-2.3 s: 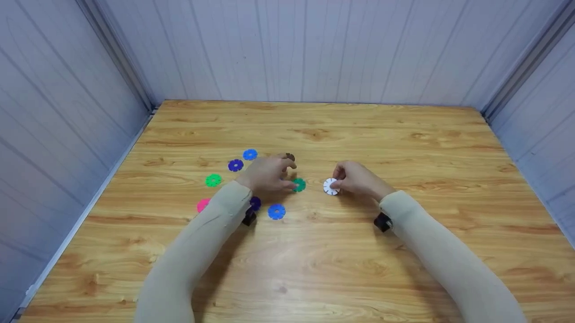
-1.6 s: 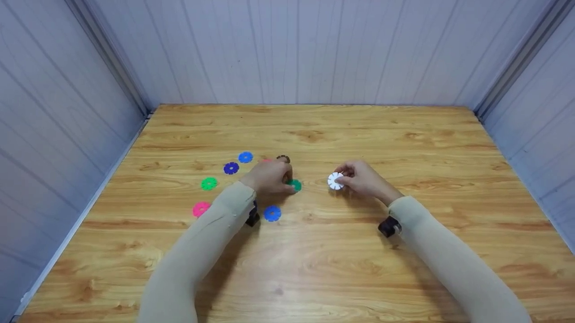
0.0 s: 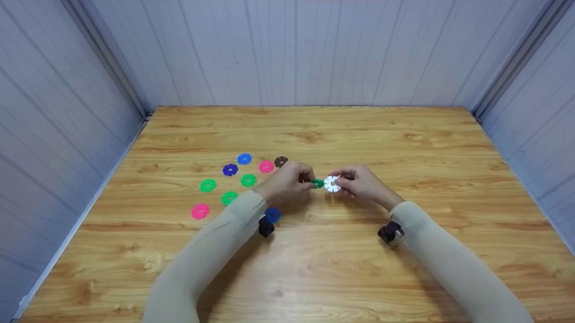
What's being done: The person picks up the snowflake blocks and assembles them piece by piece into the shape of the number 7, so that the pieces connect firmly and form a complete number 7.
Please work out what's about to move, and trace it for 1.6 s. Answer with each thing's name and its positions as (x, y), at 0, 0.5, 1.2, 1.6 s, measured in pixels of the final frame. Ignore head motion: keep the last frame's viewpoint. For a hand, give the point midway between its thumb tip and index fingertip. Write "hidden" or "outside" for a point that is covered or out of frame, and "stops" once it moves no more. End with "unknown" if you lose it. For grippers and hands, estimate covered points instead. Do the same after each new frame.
dark green snowflake block: (317, 183) (320, 184) (326, 182) (328, 177)
left hand: (312, 185) (315, 185) (320, 184) (323, 180)

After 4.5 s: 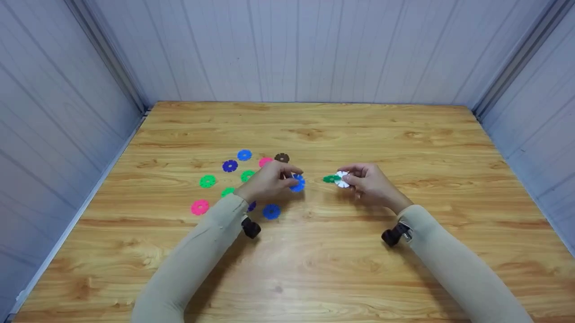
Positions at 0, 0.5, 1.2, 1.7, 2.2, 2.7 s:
blue snowflake block: (297, 183) (307, 181) (314, 181) stops
left hand: (298, 176) (305, 179) (313, 177) stops

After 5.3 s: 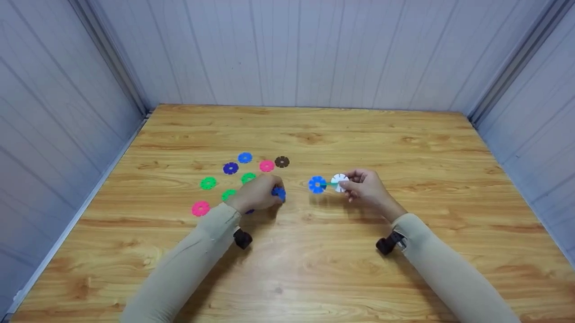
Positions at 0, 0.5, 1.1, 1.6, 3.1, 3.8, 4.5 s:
white snowflake block: (340, 183) (342, 182) (344, 181) (344, 181) (348, 182) (345, 160) (355, 161)
dark green snowflake block: (330, 185) (332, 184) (334, 182) (334, 182) (339, 183) (339, 167) (349, 169)
blue snowflake block: (317, 185) (319, 184) (322, 183) (323, 183) (325, 186) (329, 175) (338, 176)
blue snowflake block: (279, 193) (296, 182) (305, 184) (308, 185) (313, 188) (320, 183) (330, 187)
left hand: (280, 196) (294, 184) (301, 185) (305, 185) (310, 190) (315, 187) (310, 190)

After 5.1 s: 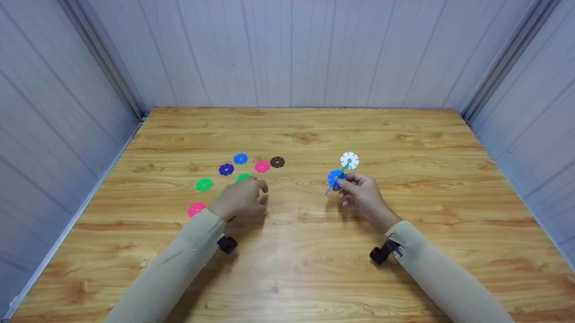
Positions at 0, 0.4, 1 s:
dark purple-blue snowflake block: hidden (245, 206) (261, 200)
left hand: (262, 198) (241, 205) (257, 198)

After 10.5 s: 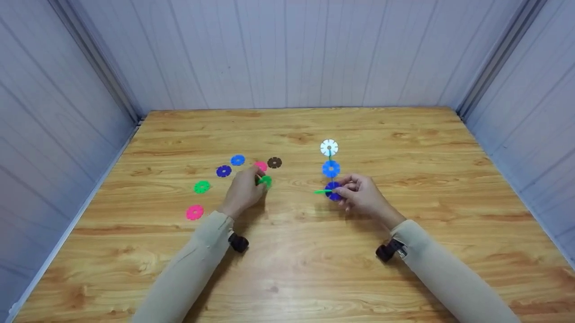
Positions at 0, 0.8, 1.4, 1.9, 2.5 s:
bright green snowflake block: (264, 182) (307, 195) (310, 195) stops
left hand: (262, 181) (302, 191) (305, 193) (308, 192) (303, 196)

